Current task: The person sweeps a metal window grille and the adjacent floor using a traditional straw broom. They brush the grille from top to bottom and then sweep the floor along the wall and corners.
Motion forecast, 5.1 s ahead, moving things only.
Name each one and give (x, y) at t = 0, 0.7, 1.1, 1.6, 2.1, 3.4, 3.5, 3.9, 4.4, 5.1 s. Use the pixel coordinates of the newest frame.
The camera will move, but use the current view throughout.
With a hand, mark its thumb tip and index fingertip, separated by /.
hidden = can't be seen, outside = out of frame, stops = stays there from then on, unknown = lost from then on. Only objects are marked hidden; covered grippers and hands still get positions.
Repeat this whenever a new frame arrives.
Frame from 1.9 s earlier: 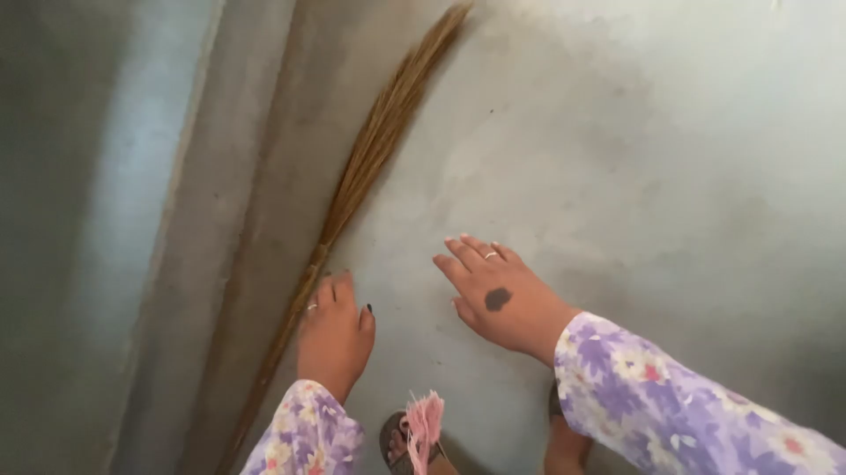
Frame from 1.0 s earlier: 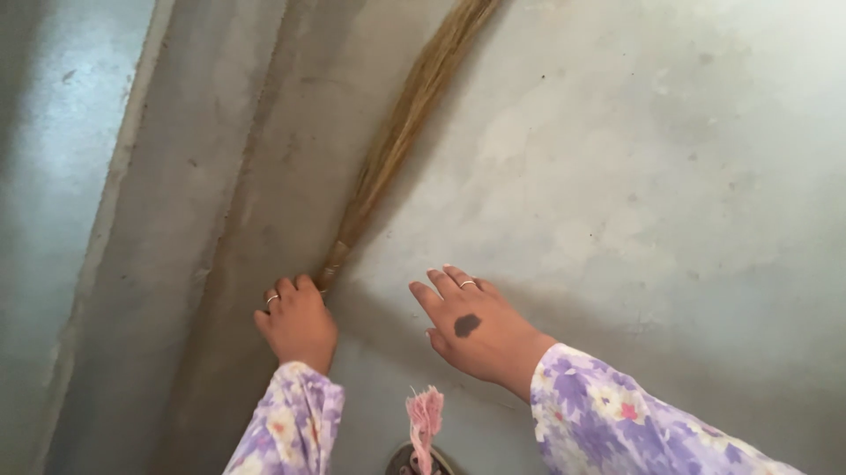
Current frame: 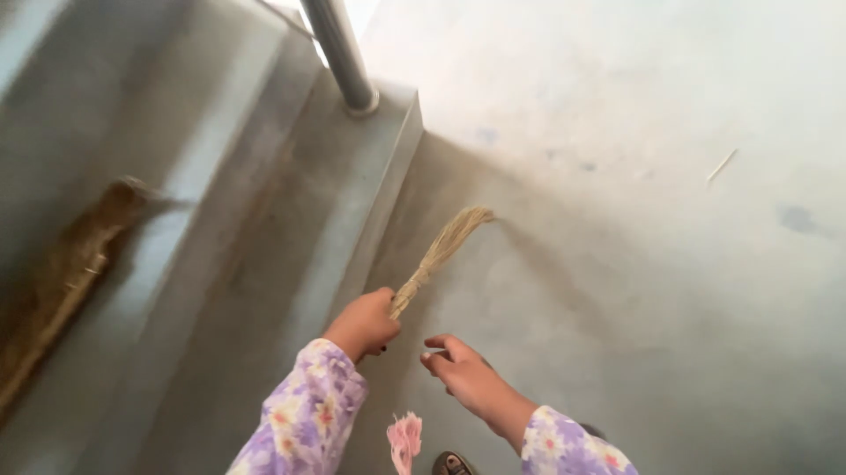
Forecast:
long thin straw broom: (395, 309) (546, 388) (801, 136) hidden hidden hidden hidden hidden hidden hidden
left hand: (389, 320)/(392, 313) (518, 460)/(527, 378) (807, 419)/(649, 318) unknown
right hand: (427, 356)/(427, 345) (585, 361)/(543, 354) outside unknown

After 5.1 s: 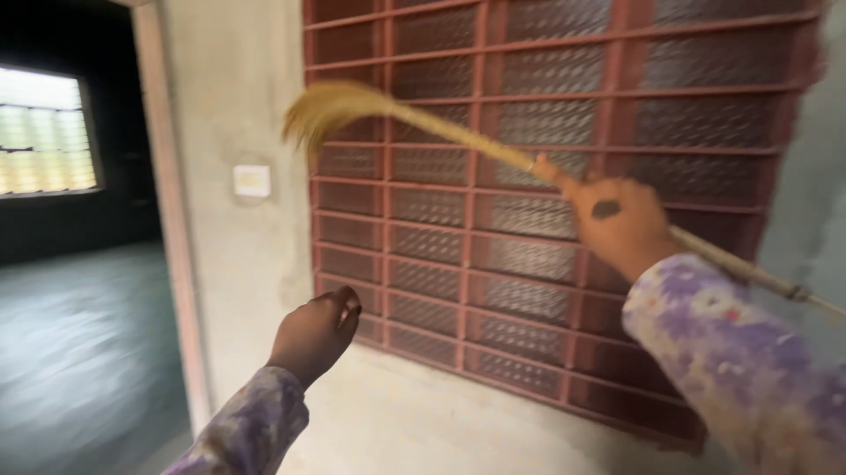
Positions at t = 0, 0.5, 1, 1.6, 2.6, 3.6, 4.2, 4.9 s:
long thin straw broom: (535, 168) (612, 140) (563, 185) (463, 197) (394, 93) (411, 63) (494, 41) outside
left hand: (351, 312)/(351, 304) (360, 303)/(356, 300) (370, 304)/(363, 299) (306, 317)/(303, 306) (329, 53)/(313, 47) (398, 70)/(372, 44) (389, 81)/(368, 55) (344, 79)/(320, 51)
right hand: (583, 199)/(557, 172) (627, 150)/(652, 183) (534, 207)/(581, 209) (450, 201)/(476, 217) (447, 113)/(422, 89) (463, 120)/(451, 90) (483, 72)/(505, 49) (465, 2)/outside

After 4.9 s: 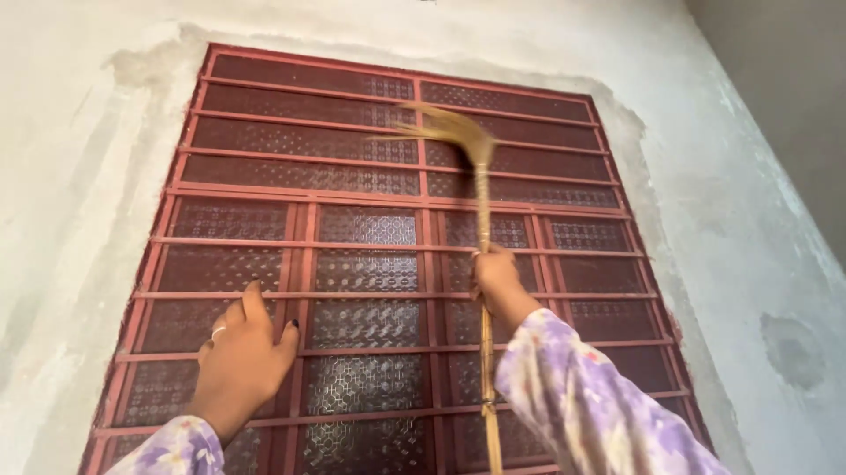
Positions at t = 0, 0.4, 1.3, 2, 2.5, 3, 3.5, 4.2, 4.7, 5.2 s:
long thin straw broom: (484, 244) (343, 226) (433, 215) (366, 213) (346, 135) (460, 173) (576, 195) (534, 187) (594, 195) (513, 156)
left hand: (294, 328)/(249, 282) (301, 281)/(256, 262) (329, 286)/(297, 290) (413, 277)/(431, 287) (387, 281)/(401, 315) (375, 290)/(393, 312) (377, 283)/(385, 306) (460, 285)/(457, 300) (487, 273)/(485, 290) (493, 286)/(495, 300)
right hand: (470, 254)/(463, 251) (358, 266)/(353, 245) (428, 229)/(425, 218) (367, 245)/(368, 247) (412, 217)/(399, 189) (474, 247)/(481, 215) (559, 220)/(562, 210) (564, 228)/(550, 210) (593, 216)/(584, 199) (541, 184)/(521, 171)

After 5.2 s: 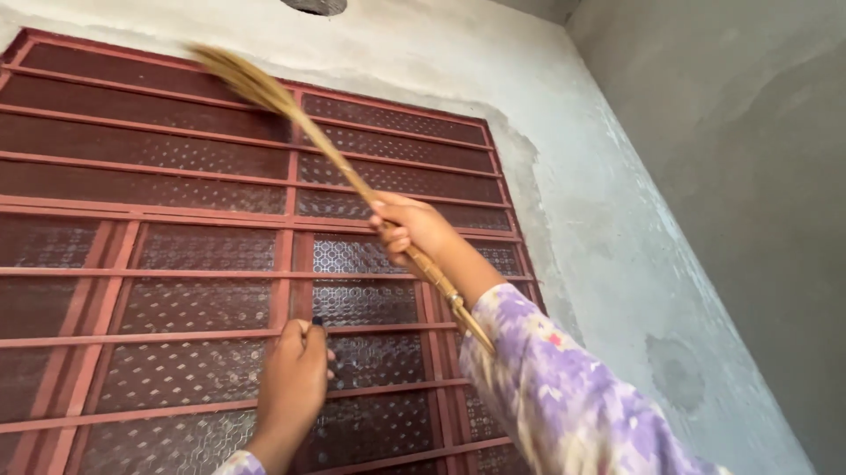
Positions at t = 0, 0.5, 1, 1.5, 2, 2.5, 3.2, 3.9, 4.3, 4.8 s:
long thin straw broom: (346, 172) (494, 222) (373, 191) (548, 267) (362, 233) (533, 305) (538, 283) (457, 304) (704, 324) (321, 332)
left hand: (315, 327)/(323, 345) (323, 334)/(334, 344) (323, 355)/(333, 362) (309, 369)/(322, 376) (322, 377)/(338, 384) (312, 388)/(332, 395) (324, 388)/(344, 400) (283, 425)/(302, 435) (296, 447)/(318, 456) (215, 434)/(241, 453)
right hand: (377, 204)/(361, 190) (491, 240)/(483, 233) (441, 281)/(426, 254) (541, 294)/(543, 274) (461, 360)/(444, 313) (545, 352)/(549, 326) (601, 368)/(594, 341) (585, 432)/(530, 375) (719, 364)/(701, 341) (506, 435)/(417, 381)

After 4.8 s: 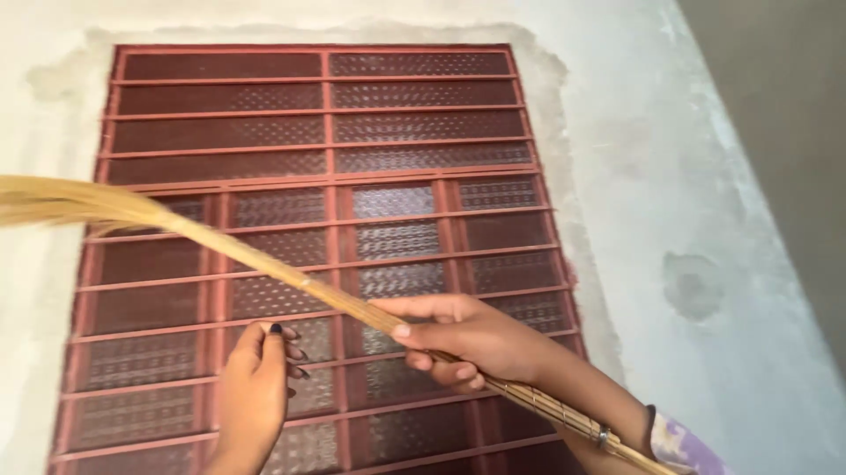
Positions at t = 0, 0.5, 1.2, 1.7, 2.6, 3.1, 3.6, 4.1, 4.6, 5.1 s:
long thin straw broom: (301, 281) (371, 235) (51, 280) (255, 253) (324, 260) (176, 251) outside (116, 274) (104, 265) (98, 208)
left hand: (274, 331)/(292, 342) (103, 342)/(130, 356) outside outside (140, 368)/(159, 375) outside/(10, 337) outside/(28, 298) (132, 259)/(151, 278) (119, 258)/(139, 267) (134, 217)/(139, 231)
right hand: (402, 333)/(371, 303) (365, 279)/(373, 253) (84, 315)/(84, 299) (254, 278)/(257, 271) (349, 316)/(355, 291) (175, 329)/(216, 282) outside/(9, 268) (76, 286)/(67, 275) (93, 287)/(96, 267) (77, 231)/(67, 223)

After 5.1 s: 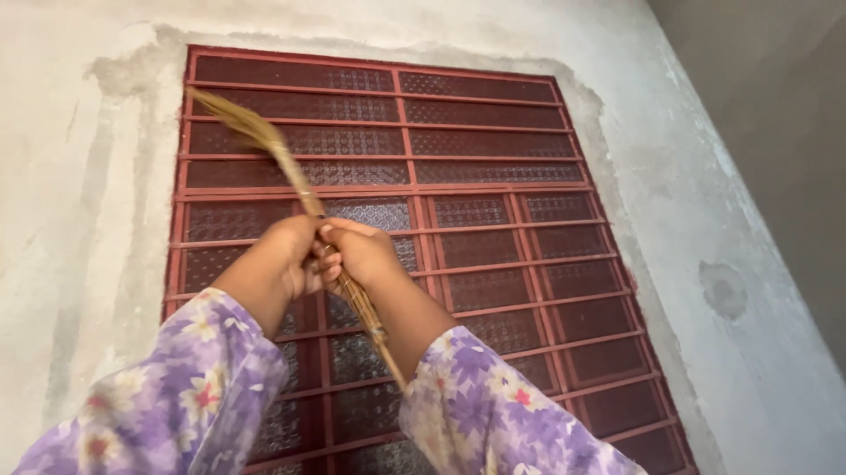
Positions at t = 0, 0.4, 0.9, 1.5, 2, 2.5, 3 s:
long thin straw broom: (315, 211) (425, 184) (337, 180) (454, 150) (366, 151) (349, 142) (433, 143)
left hand: (324, 221)/(330, 234) (402, 180)/(414, 205) (400, 174)/(407, 187) (439, 172)/(446, 191) (379, 166)/(386, 182) (388, 153)/(379, 166) (426, 168)/(440, 178)
right hand: (320, 230)/(306, 223) (400, 183)/(400, 180) (354, 186)/(349, 192) (446, 160)/(445, 155) (369, 172)/(355, 162) (367, 153)/(355, 161) (420, 151)/(414, 162)

